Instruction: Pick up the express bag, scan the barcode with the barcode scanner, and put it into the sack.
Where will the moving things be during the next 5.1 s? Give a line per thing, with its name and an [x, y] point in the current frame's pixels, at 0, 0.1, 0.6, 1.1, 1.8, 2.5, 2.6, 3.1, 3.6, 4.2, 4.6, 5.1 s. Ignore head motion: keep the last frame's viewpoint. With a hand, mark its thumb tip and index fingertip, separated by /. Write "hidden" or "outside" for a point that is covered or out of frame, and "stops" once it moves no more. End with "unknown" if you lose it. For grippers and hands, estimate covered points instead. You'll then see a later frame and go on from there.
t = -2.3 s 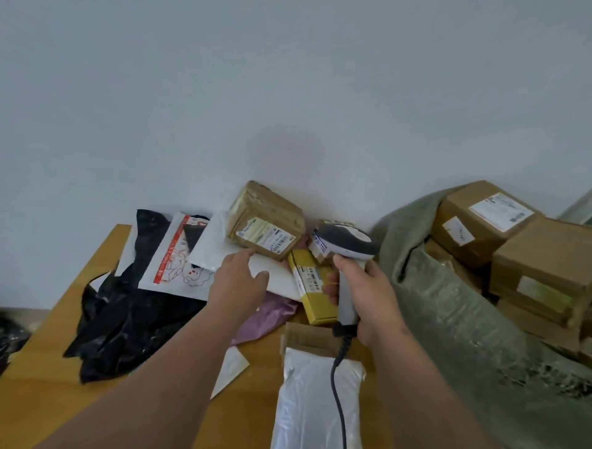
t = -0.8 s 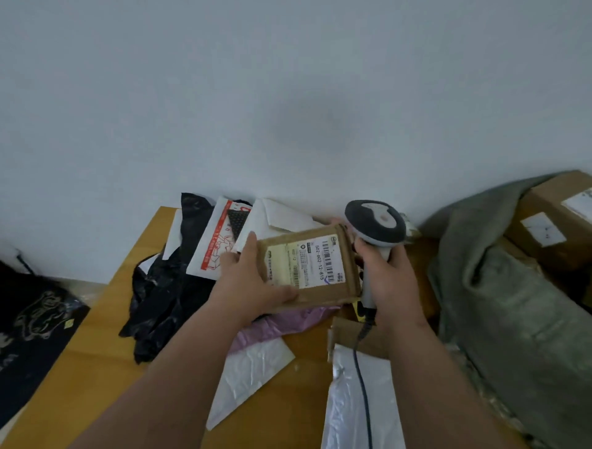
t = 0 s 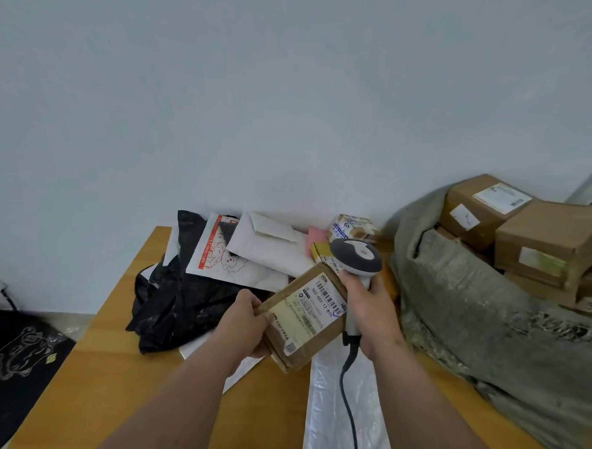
handheld barcode scanner: [356, 273] [368, 274] [414, 273] [428, 282] [442, 296] [487, 293] [510, 296] [552, 297] outside outside outside outside
brown box with white and yellow label: [303, 316] [314, 315] [336, 277] [344, 274] [348, 278] [372, 249] [384, 243] [460, 216] [554, 227] [559, 227] outside [531, 276]
left hand: [267, 309]/[263, 308] [274, 309]/[272, 308] [299, 301]/[298, 302] [312, 305]/[311, 307] [318, 314]/[317, 317] [334, 279]/[329, 278] [345, 273]/[339, 273] [416, 250]/[418, 246] [505, 250]/[520, 239] [487, 245]/[515, 244] [509, 278]/[532, 270] [499, 254]/[522, 262]
right hand: [342, 267]/[347, 268] [353, 266]/[358, 269] [401, 271]/[396, 274] [416, 284]/[405, 287] [431, 295]/[420, 307] [467, 287]/[472, 290] [487, 289]/[498, 290] [534, 289]/[533, 285] [575, 321]/outside outside outside outside

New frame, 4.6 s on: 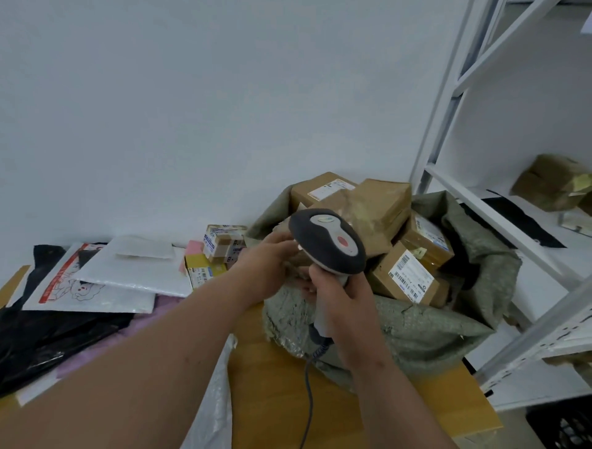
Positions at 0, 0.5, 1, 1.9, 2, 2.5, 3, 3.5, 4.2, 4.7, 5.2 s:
handheld barcode scanner: [327, 259] [338, 243] [252, 249] [192, 260] [200, 253] [227, 229] [221, 231] [204, 238] [144, 258] [133, 264] [206, 272]
brown box with white and yellow label: [356, 227] [346, 268] stops
small box with blue-printed white tape: [225, 243] [225, 243] [225, 243] [225, 243] [225, 243] [214, 234] [218, 233] [180, 243] [120, 265] [108, 275] [173, 274]
left hand: [279, 261]/[306, 251] [265, 242]/[282, 246] [189, 263]/[200, 259] [132, 278]/[138, 268] [145, 269]/[149, 259] [210, 242]/[200, 222] [218, 242]/[205, 227] [154, 245]/[158, 253] [81, 271]/[99, 276] [75, 266]/[107, 287] [139, 287]/[144, 283]
right hand: [307, 268]/[317, 242] [318, 246]/[328, 230] [236, 257]/[240, 250] [178, 258]/[191, 254] [186, 252]/[197, 250] [217, 231]/[222, 228] [208, 229]/[219, 226] [192, 233]/[201, 230] [127, 250]/[150, 242] [113, 255]/[131, 248] [186, 269]/[204, 258]

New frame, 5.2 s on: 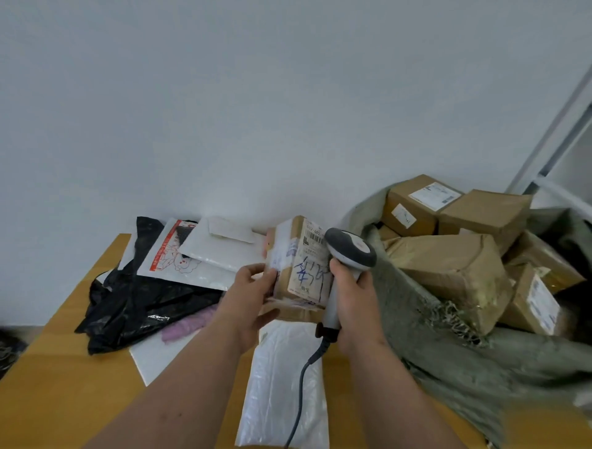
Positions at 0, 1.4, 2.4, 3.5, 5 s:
handheld barcode scanner: [347, 265] [307, 275] [397, 259] outside outside
small box with blue-printed white tape: [301, 262] [258, 267] [337, 213] outside [568, 303]
left hand: [275, 270]/[273, 267] [256, 296]/[235, 271] [343, 245]/[307, 206] [574, 276]/outside outside
right hand: [331, 260]/[341, 250] [293, 276]/[291, 281] [385, 257]/[379, 265] outside outside

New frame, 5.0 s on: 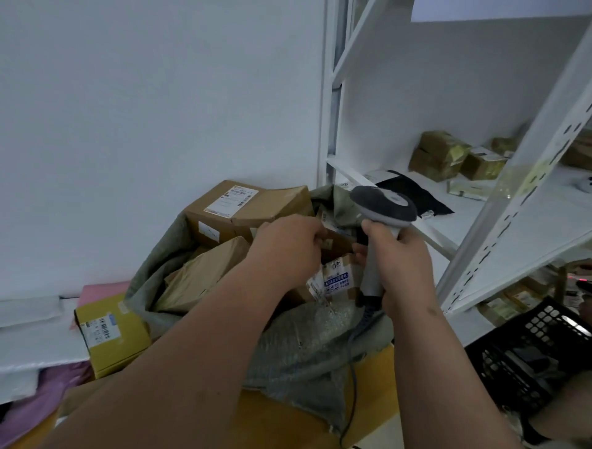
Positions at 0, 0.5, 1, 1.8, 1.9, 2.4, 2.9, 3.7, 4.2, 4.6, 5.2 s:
handheld barcode scanner: [380, 225] [209, 246] outside [103, 378] [106, 381] [79, 376] [83, 335] [44, 369] outside outside outside
small flat brown box with white label: [81, 396] [81, 396] [81, 396] [74, 397] [78, 399] [50, 389] outside outside outside outside outside
left hand: [316, 235]/[326, 233] [149, 258]/[161, 249] outside [58, 420]/[60, 425] [62, 415]/[67, 419] [27, 399]/[37, 400] outside outside outside outside outside
right hand: [363, 216]/[367, 223] [187, 250]/[192, 250] outside [94, 383]/[95, 387] [92, 387]/[99, 385] [70, 385]/[70, 379] [49, 337]/[81, 330] [14, 376]/[34, 365] outside outside outside

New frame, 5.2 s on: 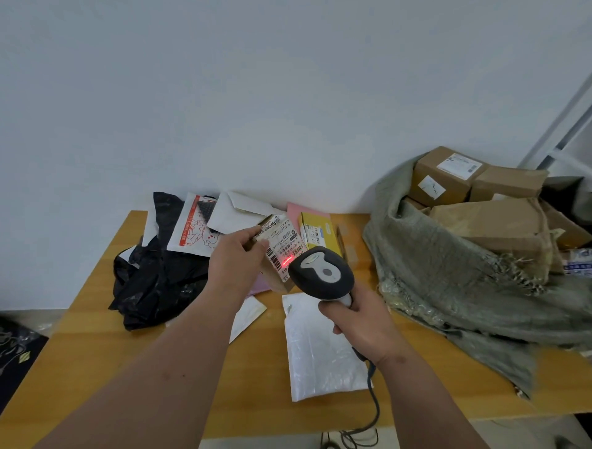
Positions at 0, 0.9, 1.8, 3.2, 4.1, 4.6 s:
handheld barcode scanner: [324, 280] [499, 241] outside [369, 247] [343, 253] [344, 251]
small flat brown box with white label: [280, 248] [404, 187] [563, 226] [567, 239] stops
left hand: [262, 236]/[258, 223] [411, 183]/[398, 163] [586, 234]/outside [299, 258]/[293, 253] [317, 258]/[313, 251] [303, 247]/[297, 245]
right hand: [320, 299]/[323, 281] [484, 251]/[485, 249] outside [356, 247]/[355, 251] [332, 251]/[336, 249] [335, 253]/[335, 251]

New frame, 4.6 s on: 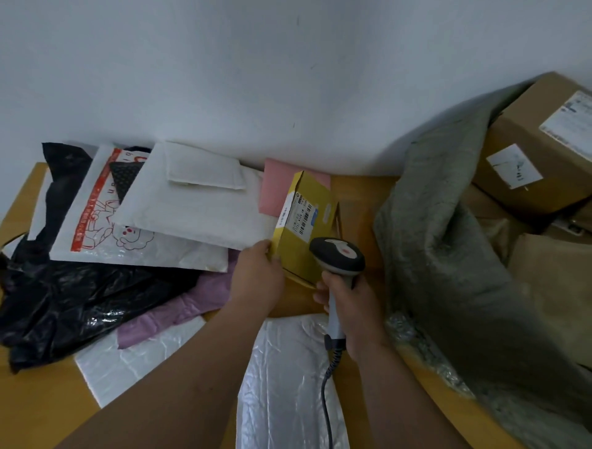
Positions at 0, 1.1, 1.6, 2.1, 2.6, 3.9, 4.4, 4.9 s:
handheld barcode scanner: [338, 270] [300, 363] outside outside hidden outside [388, 376] [373, 291]
flat yellow box: [303, 227] [256, 259] [257, 273] [302, 226] outside outside stops
left hand: [274, 254]/[269, 243] [153, 288]/[166, 254] [125, 330]/[146, 285] [197, 336]/[197, 270] outside [494, 303]/[493, 240] [235, 317]/[240, 278] [294, 268]/[294, 244]
right hand: [321, 273]/[323, 268] [286, 387]/[283, 385] outside outside outside outside [361, 378]/[361, 385] [352, 295]/[360, 299]

